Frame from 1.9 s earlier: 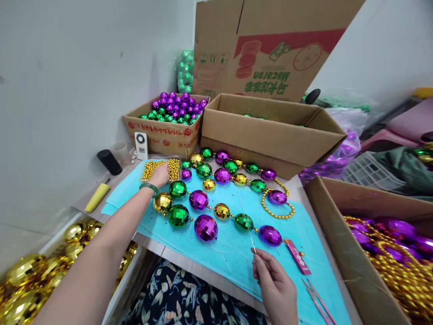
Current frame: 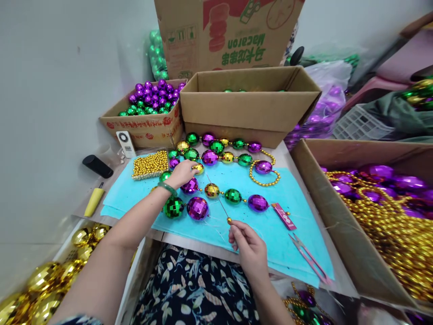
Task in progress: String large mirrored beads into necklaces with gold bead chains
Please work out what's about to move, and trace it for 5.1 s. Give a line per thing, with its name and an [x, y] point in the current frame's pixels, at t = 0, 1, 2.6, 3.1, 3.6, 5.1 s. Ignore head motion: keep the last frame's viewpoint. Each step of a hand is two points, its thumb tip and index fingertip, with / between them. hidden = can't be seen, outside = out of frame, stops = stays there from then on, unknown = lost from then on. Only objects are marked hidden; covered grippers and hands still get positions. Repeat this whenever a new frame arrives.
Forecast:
long beading needle: [219, 200] [219, 209] hidden [224, 187] [225, 183] [202, 196]
large gold mirrored bead: [198, 168] [199, 170] [231, 207] [232, 208] [235, 207] [215, 213]
left hand: [198, 171]/[199, 166] [197, 162]/[202, 165] [228, 214]/[229, 193] unknown
right hand: [233, 225]/[228, 223] [233, 232]/[227, 229] [237, 220]/[236, 222] [234, 222]/[237, 223] [236, 223]/[231, 227] [224, 225]/[224, 227]

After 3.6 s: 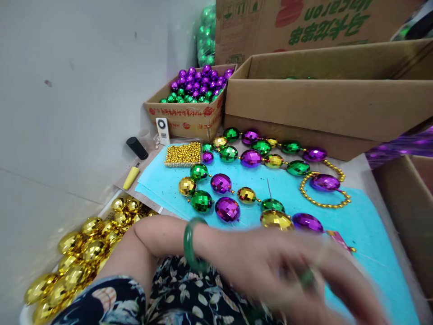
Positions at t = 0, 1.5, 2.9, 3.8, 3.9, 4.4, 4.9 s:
long beading needle: [269, 191] [237, 199] [290, 187] outside outside [314, 213] [280, 211]
large gold mirrored bead: [276, 221] [248, 221] [268, 235] [242, 218] [239, 216] [227, 208] [227, 208]
strand of large mirrored beads: [202, 201] [202, 201] [202, 201] [191, 198] [186, 195] [183, 192] [183, 192]
left hand: [340, 314]/[363, 319] [226, 171]/[228, 173] [303, 201]/[298, 205] [248, 225]/[247, 224] [241, 224]/[241, 220] [190, 157]/[192, 154] [191, 155]/[193, 153]
right hand: [277, 241]/[267, 242] [262, 239]/[259, 240] [284, 237]/[281, 228] outside outside [318, 243]/[316, 239] [288, 238]/[282, 232]

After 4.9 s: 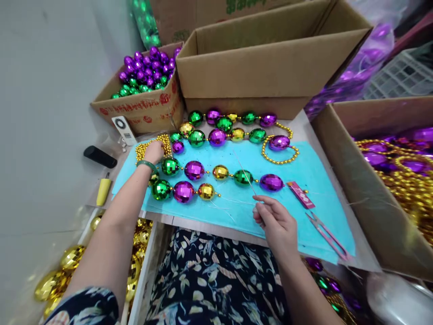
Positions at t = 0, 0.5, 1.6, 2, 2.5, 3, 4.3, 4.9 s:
long beading needle: [248, 181] [245, 174] [221, 201] [223, 200] [214, 184] [221, 180] [209, 183] [227, 164]
large green mirrored bead: [176, 137] hidden [184, 163] [203, 172] [232, 197] [233, 194] [225, 199] [238, 201]
left hand: [162, 150]/[164, 147] [184, 144]/[178, 135] [176, 156]/[189, 159] [190, 164]/[199, 166] [200, 166]/[203, 164] [167, 152]/[170, 150] [197, 169]/[193, 151] [235, 170]/[234, 172]
right hand: [257, 202]/[254, 198] [259, 201]/[253, 197] [238, 221]/[231, 217] [235, 217]/[229, 213] [238, 209]/[237, 214] [240, 208]/[239, 212] [234, 214]/[233, 219] [249, 201]/[247, 191]

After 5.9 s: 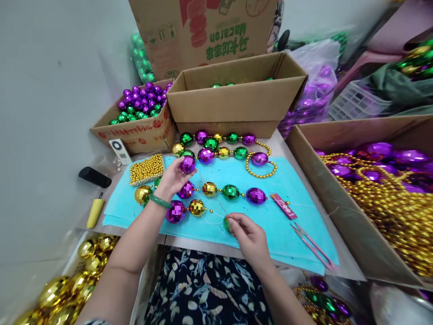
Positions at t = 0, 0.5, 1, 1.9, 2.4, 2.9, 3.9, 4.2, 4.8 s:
long beading needle: [220, 204] [215, 204] [218, 206] [220, 207] [215, 194] [257, 170] [297, 185] [301, 192] [297, 209]
large green mirrored bead: [229, 225] [229, 225] [229, 225] [229, 225] [229, 225] [209, 209] [181, 186] stops
large purple mirrored bead: [187, 164] [188, 169] [201, 181] [200, 189] [226, 219] [236, 262] [183, 199] [182, 202] [180, 209]
strand of large mirrored beads: [153, 202] [153, 202] [153, 202] [153, 202] [153, 202] [153, 202] [134, 222] [132, 225] [132, 225]
left hand: [184, 157]/[187, 160] [182, 162]/[184, 165] [205, 183]/[195, 171] [209, 200]/[195, 178] [221, 201]/[228, 205] [263, 239]/[258, 202] [188, 208]/[191, 203] [199, 217]/[203, 205] [228, 236]/[230, 235]
right hand: [230, 220]/[226, 220] [228, 223]/[224, 224] [227, 220]/[223, 221] [230, 222]/[228, 223] [238, 226]/[239, 208] [257, 222]/[256, 221] [296, 219]/[296, 219] [299, 227]/[299, 228] [295, 234]/[290, 234]

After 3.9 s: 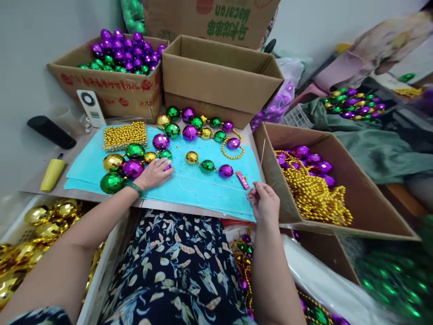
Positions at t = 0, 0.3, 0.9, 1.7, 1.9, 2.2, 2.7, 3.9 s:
long beading needle: [262, 159] [263, 164] [260, 173] [286, 170] [255, 167] [240, 168] hidden hidden
left hand: [170, 175]/[173, 171] [182, 181]/[186, 172] [205, 195]/[205, 196] [187, 176]/[194, 167] [222, 191]/[227, 182] [226, 195]/[226, 195] [216, 191]/[217, 186] [221, 183]/[215, 183]
right hand: [255, 182]/[254, 184] [256, 187]/[255, 190] [256, 189]/[251, 191] [277, 191]/[273, 192] [252, 186]/[248, 187] [237, 183]/[234, 183] [234, 193]/[232, 186] [301, 190]/[299, 193]

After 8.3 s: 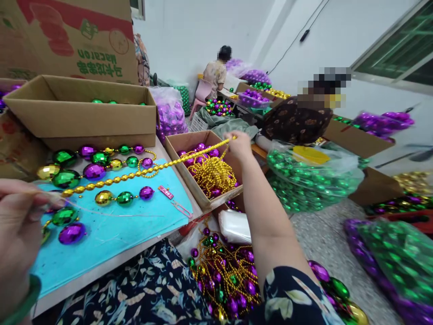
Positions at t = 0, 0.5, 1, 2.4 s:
gold bead chain: [152, 169] [172, 169] [172, 208] [172, 199]
pink thread snips: [182, 209] [182, 209] [182, 209] [151, 198]
right hand: [225, 132]/[225, 140] [241, 126]/[234, 138] [212, 169]/[216, 171] [145, 199]/[152, 198]

